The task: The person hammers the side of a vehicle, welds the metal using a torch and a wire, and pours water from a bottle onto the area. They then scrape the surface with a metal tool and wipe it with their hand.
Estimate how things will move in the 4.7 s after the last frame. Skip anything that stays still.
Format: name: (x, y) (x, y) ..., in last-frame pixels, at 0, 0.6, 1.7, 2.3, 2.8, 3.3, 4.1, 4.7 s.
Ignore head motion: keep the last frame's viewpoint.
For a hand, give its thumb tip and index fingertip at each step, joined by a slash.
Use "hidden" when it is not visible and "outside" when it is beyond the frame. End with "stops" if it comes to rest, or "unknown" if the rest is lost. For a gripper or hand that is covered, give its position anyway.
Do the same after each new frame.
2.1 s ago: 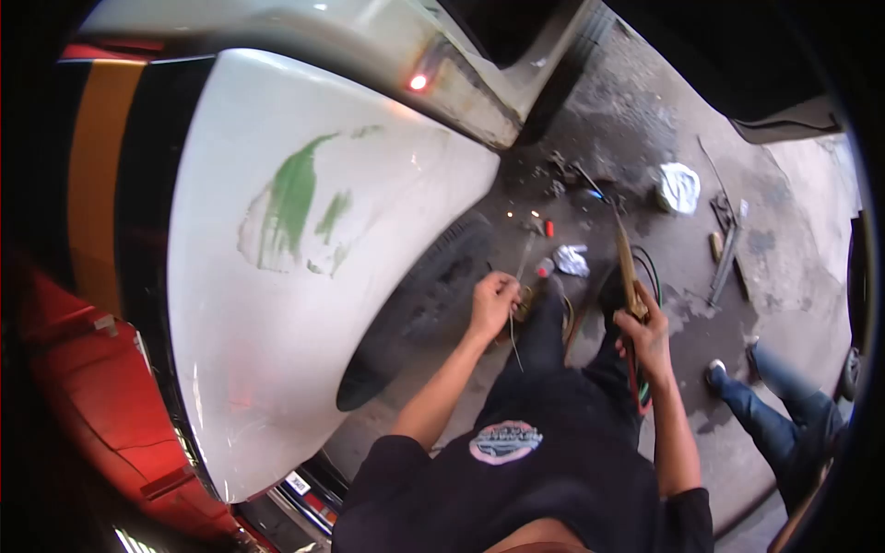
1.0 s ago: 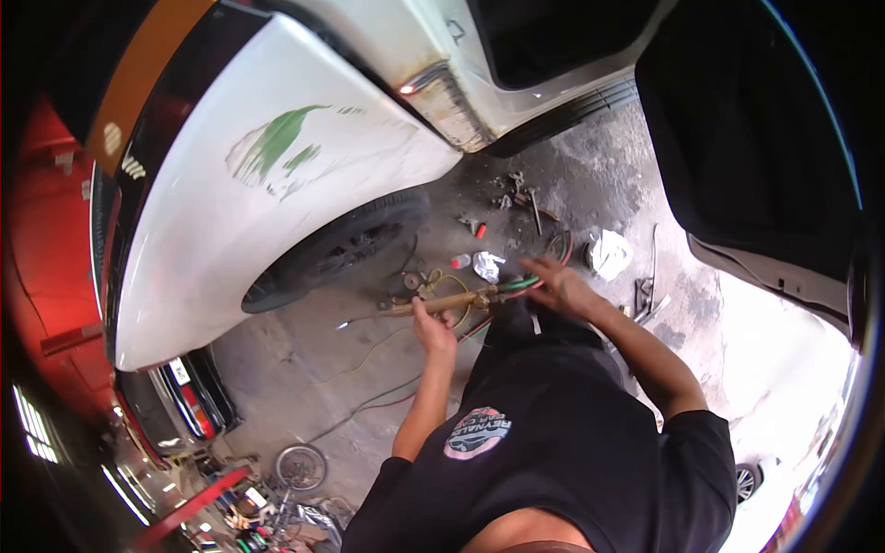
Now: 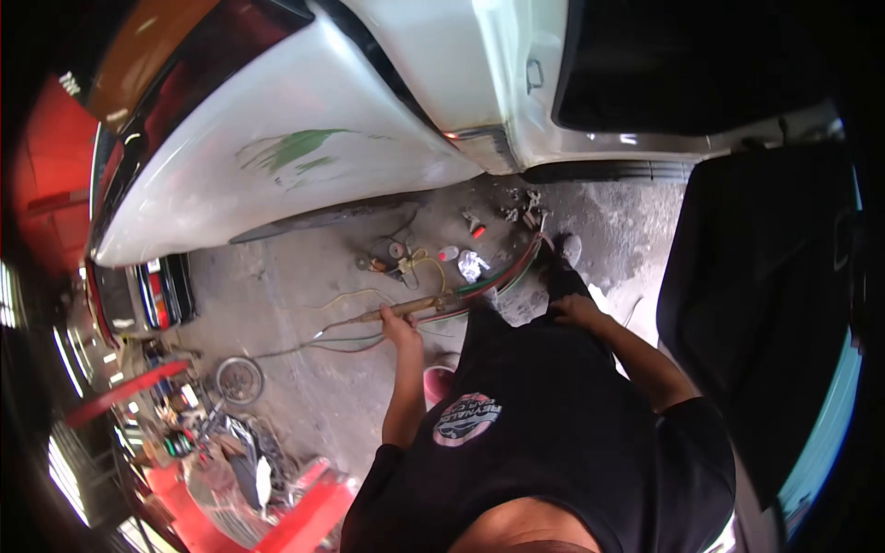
brass welding torch: (398, 310) (409, 311) (415, 305) (425, 344) (467, 306) (474, 296) (474, 294) (482, 314)
thin welding wire: hidden hidden hidden hidden (457, 285) (470, 277) (471, 273) (473, 290)
small metal hammer: (534, 228) (534, 228) (534, 228) (556, 229) (533, 250) (464, 219) (523, 229) (538, 245)
left hand: (381, 298)/(393, 301) (401, 301)/(415, 304) (406, 302)/(413, 299) (416, 340)/(427, 338) (455, 300)/(461, 301) (470, 290)/(477, 292) (468, 287)/(475, 290) (476, 309)/(485, 309)
right hand: (557, 316)/(552, 301) (546, 330)/(547, 328) (556, 230)/(560, 230) (550, 227)/(553, 227) (539, 239)/(533, 230) (500, 202)/(468, 223) (545, 198)/(529, 214) (544, 246)/(537, 244)

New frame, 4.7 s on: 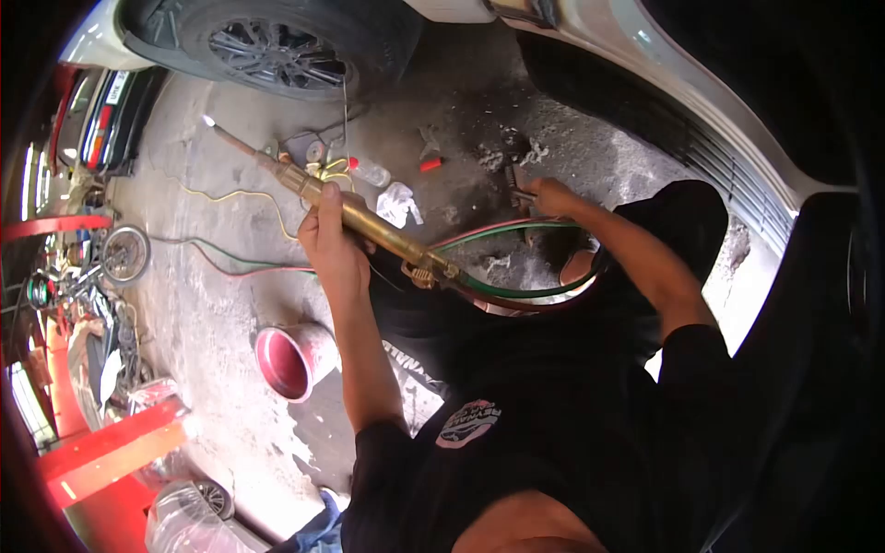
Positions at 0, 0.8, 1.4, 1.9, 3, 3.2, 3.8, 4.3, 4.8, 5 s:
brass welding torch: (339, 210) (351, 119) (344, 120) (318, 187) (423, 195) (459, 199) hidden hidden hidden hidden
thin welding wire: (346, 138) (342, 70) (334, 53) (311, 150) (444, 120) (463, 82) (508, 94) (486, 153) (464, 89) (493, 49)
small metal hammer: (527, 195) hidden hidden (475, 194) stops
left hand: (329, 187)/(354, 202) (317, 97)/(360, 108) (286, 86)/(355, 100) (262, 165)/(313, 167) (350, 158)/(408, 174) (380, 142)/(440, 158) (495, 148)/(498, 133) (491, 188)/(497, 189) (466, 145)/(474, 147) (493, 98)/(500, 97)
right hand: (534, 204)/(523, 197) (490, 257)/(476, 220) (454, 250)/(433, 207) (443, 369)/(424, 361) (433, 243)/(409, 147) (459, 261)/(437, 158) unknown

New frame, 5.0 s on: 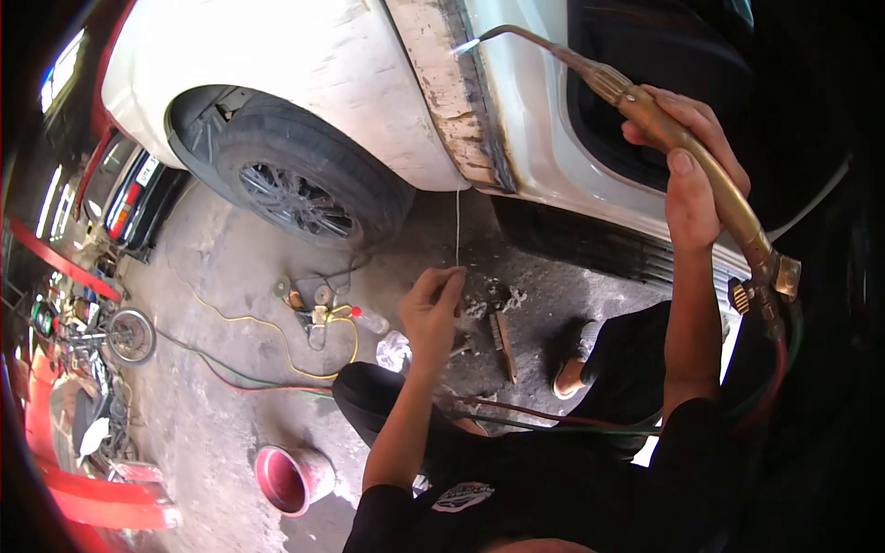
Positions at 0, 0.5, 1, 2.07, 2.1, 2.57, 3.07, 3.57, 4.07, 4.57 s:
brass welding torch: (661, 124) (687, 119) (655, 83) (630, 116) (631, 114) (633, 103) (628, 103) stops
thin welding wire: (458, 235) (453, 223) (492, 241) (464, 168) (463, 165) (471, 153) (475, 150) stops
left hand: (458, 274)/(464, 272) (455, 262)/(458, 259) (487, 291)/(490, 289) (471, 193)/(476, 194) (470, 193)/(475, 193) (475, 188)/(478, 187) (479, 188)/(482, 186) stops
right hand: (692, 142)/(669, 85) (711, 154)/(688, 92) (699, 105)/(650, 43) (639, 134)/(623, 78) (638, 137)/(622, 81) (659, 120)/(634, 71) (654, 122)/(630, 72) (646, 122)/(627, 74) stops

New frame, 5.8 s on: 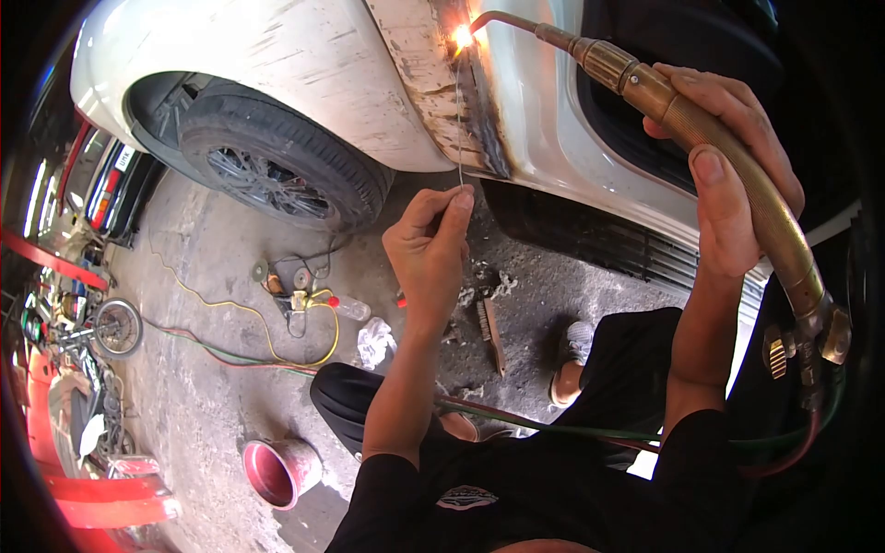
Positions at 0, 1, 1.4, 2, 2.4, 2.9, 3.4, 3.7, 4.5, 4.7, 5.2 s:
right hand: (707, 148)/(681, 70) (708, 157)/(685, 76) (702, 154)/(682, 75) (698, 155)/(681, 75) (700, 154)/(682, 73) (693, 155)/(680, 74) stops

